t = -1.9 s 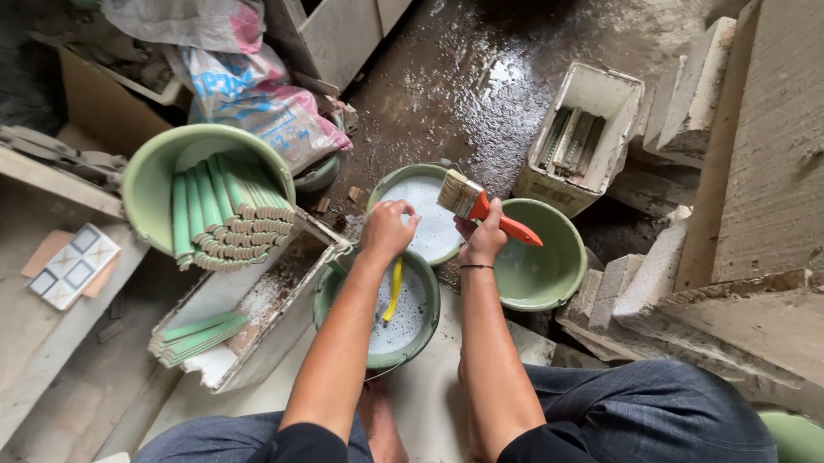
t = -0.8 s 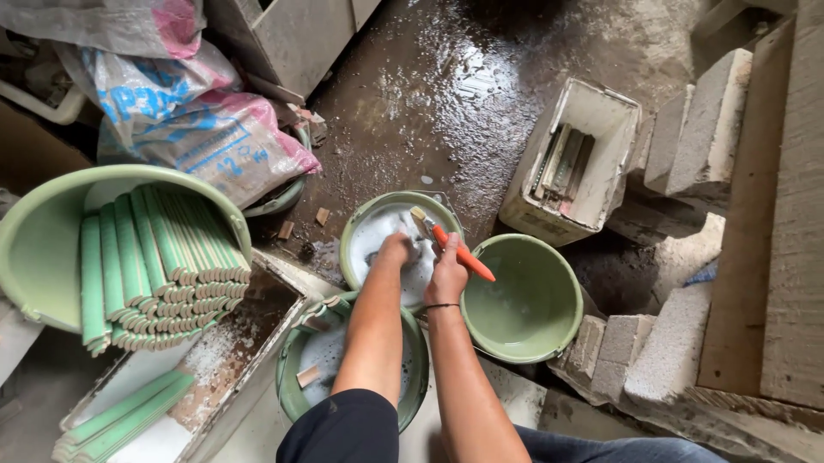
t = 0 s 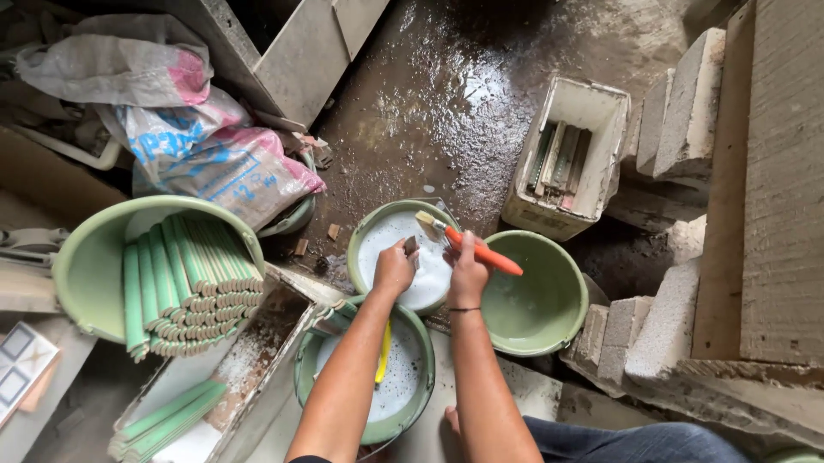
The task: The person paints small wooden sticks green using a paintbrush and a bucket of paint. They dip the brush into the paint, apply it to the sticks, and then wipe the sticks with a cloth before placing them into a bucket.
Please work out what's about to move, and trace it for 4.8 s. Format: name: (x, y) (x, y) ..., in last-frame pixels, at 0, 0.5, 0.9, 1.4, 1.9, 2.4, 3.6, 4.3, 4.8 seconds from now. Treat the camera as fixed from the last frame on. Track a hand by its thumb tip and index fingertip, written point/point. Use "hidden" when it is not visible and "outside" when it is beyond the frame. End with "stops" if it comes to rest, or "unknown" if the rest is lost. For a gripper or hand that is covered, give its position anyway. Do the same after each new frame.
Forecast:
orange-handled paintbrush: (458, 240) (443, 245) (459, 241) (449, 248) (426, 241) (421, 251) (410, 248) (412, 258) (416, 257)
narrow tan stick: (411, 246) (404, 265) (405, 259) (404, 256) (399, 264) (387, 255) (382, 257) stops
left hand: (416, 253)/(412, 247) (414, 263)/(413, 263) (407, 256)/(410, 252) (406, 256)/(405, 249) (400, 254)/(396, 243) (389, 255)/(389, 252) (373, 244)/(375, 221) (361, 238)/(362, 221) (360, 240)/(362, 222)
right hand: (468, 233)/(462, 237) (439, 236)/(440, 240) (455, 234)/(456, 238) (453, 239)/(453, 244) (433, 232)/(429, 238) (427, 243)/(427, 246) (413, 238)/(411, 241) (417, 251)/(421, 261) (418, 250)/(423, 259)

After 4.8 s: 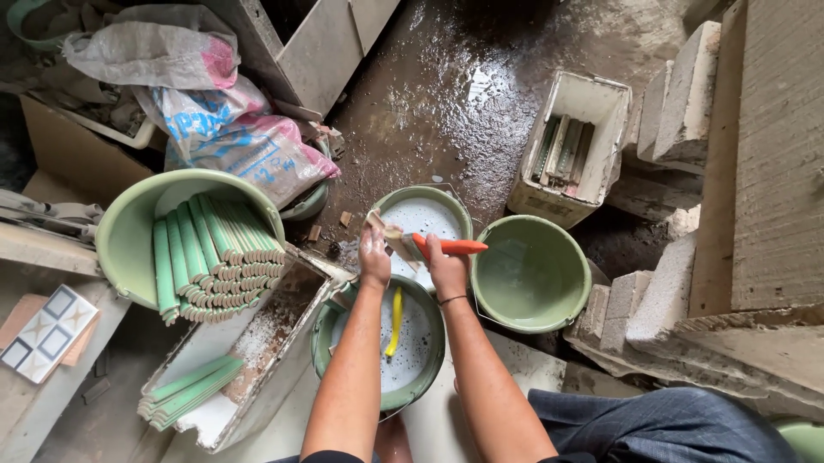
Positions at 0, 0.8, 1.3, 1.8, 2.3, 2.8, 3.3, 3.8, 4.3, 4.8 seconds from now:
orange-handled paintbrush: (427, 244) (413, 235) (415, 242) (427, 247) (442, 251) (445, 250) (426, 244) (418, 232) (424, 224) (431, 224)
narrow tan stick: (393, 240) (389, 239) (376, 236) (377, 237) (377, 238) (373, 237) (380, 240) (395, 244) (399, 244) (401, 247)
left hand: (372, 228)/(374, 211) (359, 232)/(359, 216) (355, 234)/(349, 217) (353, 244)/(349, 230) (348, 241)/(345, 229) (345, 244)/(342, 234) (351, 233)/(350, 217) (374, 224)/(378, 207) (386, 228)/(383, 217) (394, 227)/(390, 212)
right hand: (430, 237)/(434, 247) (412, 227)/(418, 231) (415, 236)/(422, 240) (428, 241)/(433, 247) (437, 242)/(455, 250) (440, 243)/(455, 250) (421, 238)/(431, 244) (420, 223)/(420, 226) (429, 215)/(427, 219) (436, 214)/(433, 221)

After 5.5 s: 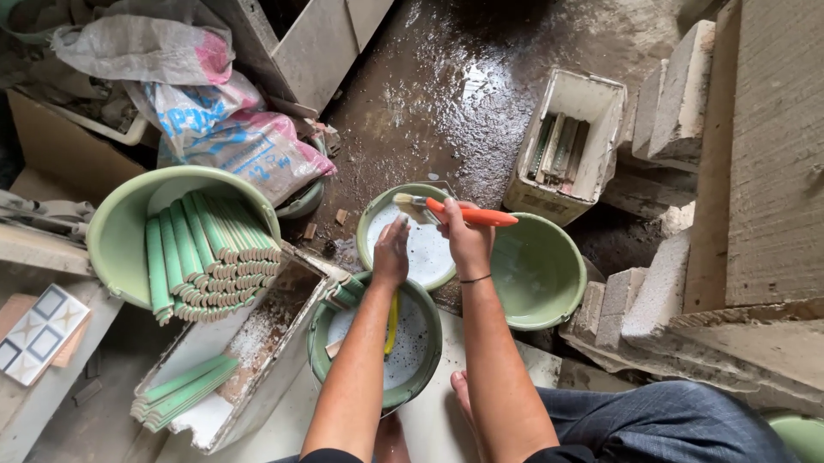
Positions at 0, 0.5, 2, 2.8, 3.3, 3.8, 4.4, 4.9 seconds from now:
orange-handled paintbrush: (444, 210) (448, 218) (456, 221) (444, 224) (444, 222) (458, 224) (463, 228) (470, 232)
narrow tan stick: (400, 229) (401, 230) (401, 233) (366, 209) (331, 209) (351, 216) (351, 222) (357, 217)
left hand: (407, 228)/(407, 215) (411, 230)/(410, 220) (409, 232)/(406, 216) (325, 207)/(317, 183) (339, 206)/(335, 191) (357, 210)/(356, 203) (354, 215)/(353, 207) (365, 213)/(359, 200)
right hand: (448, 201)/(447, 207) (446, 208)/(447, 213) (459, 209)/(456, 215) (448, 212)/(446, 218) (455, 213)/(452, 219) (467, 214)/(464, 218) (472, 217)/(467, 224) (478, 221)/(477, 226)

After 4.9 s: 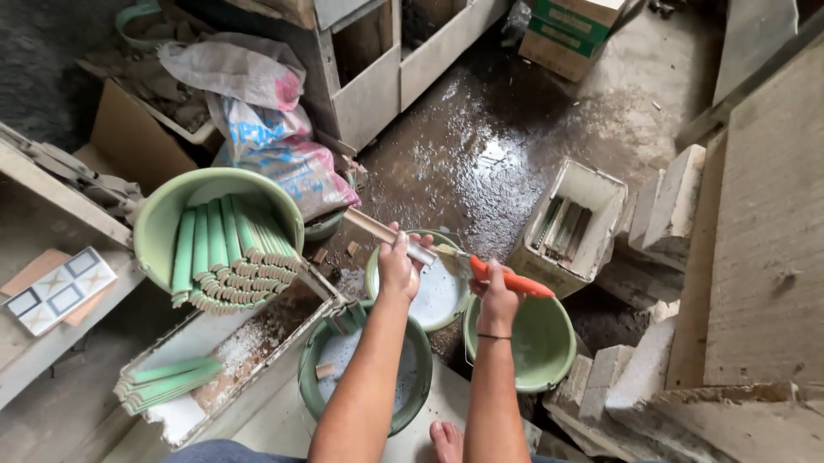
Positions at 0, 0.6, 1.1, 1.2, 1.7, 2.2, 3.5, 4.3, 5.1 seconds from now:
orange-handled paintbrush: (484, 269) (478, 275) (477, 272) (469, 272) (479, 286) (477, 278) (454, 281) (458, 275) (490, 262)
narrow tan stick: (390, 237) (383, 233) (383, 234) (381, 231) (380, 233) (379, 233) (411, 232) (357, 295) (359, 308)
left hand: (399, 234)/(394, 223) (393, 234)/(385, 223) (391, 233)/(381, 222) (393, 233)/(383, 222) (389, 233)/(381, 222) (394, 235)/(387, 223) (404, 239)/(432, 228) (372, 292)/(373, 280) (434, 279)/(437, 270)
right hand: (493, 259)/(491, 265) (489, 267)/(483, 272) (491, 265)/(485, 270) (482, 263)/(475, 269) (489, 269)/(481, 274) (492, 271)/(485, 279) (464, 271)/(456, 277) (469, 267)/(463, 276) (503, 258)/(496, 265)

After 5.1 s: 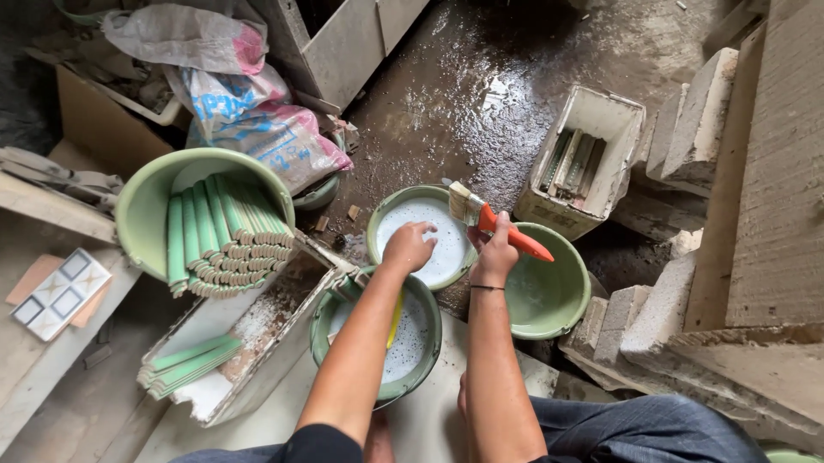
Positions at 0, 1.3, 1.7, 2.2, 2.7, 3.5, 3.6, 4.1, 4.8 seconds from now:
orange-handled paintbrush: (489, 219) (452, 225) (424, 226) (432, 255) (418, 232) (423, 236) stops
narrow tan stick: (333, 337) hidden hidden hidden hidden hidden hidden hidden (350, 311)
left hand: (433, 241)/(436, 232) (421, 229)/(424, 233) (408, 223)/(407, 228) (422, 244)/(429, 230) (434, 266)/(436, 253) (384, 279)/(385, 279) (368, 301)/(370, 304) (365, 316)/(368, 318) (362, 302)/(357, 292)
right hand: (502, 213)/(497, 220) (455, 219)/(461, 220) (427, 225)/(456, 206) (471, 226)/(463, 217) (505, 277)/(509, 283) (449, 237)/(439, 226) (465, 256)/(453, 242) (387, 319)/(398, 311) (395, 262)/(388, 266)

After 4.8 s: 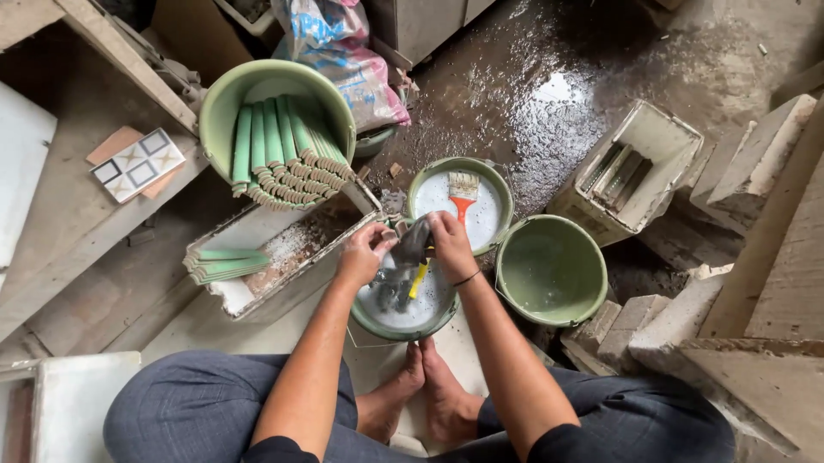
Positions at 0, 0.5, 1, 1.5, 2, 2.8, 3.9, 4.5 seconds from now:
narrow tan stick: (384, 248) (389, 249) (387, 250) (387, 256) (388, 255) (386, 255) (406, 266) (424, 238)
yellow-handled brush: (418, 279) (418, 279) (419, 269) (421, 241) (463, 205) (440, 198) stops
dark gray cloth: (412, 244) (401, 272) (402, 284) (402, 284) (402, 284) (411, 281) (430, 242) (435, 239)
left hand: (393, 245)/(391, 234) (397, 228)/(393, 221) (396, 236)/(391, 228) (393, 242)/(390, 236) (393, 240)/(390, 233) (385, 237)/(386, 232) (412, 240)/(411, 227) (415, 232)/(413, 244)
right hand: (432, 215)/(424, 219) (392, 265)/(393, 257) (419, 255)/(420, 252) (418, 240)/(411, 234) (455, 215)/(456, 192) (409, 266)/(409, 258) (435, 224)/(430, 222) (446, 218)/(427, 223)

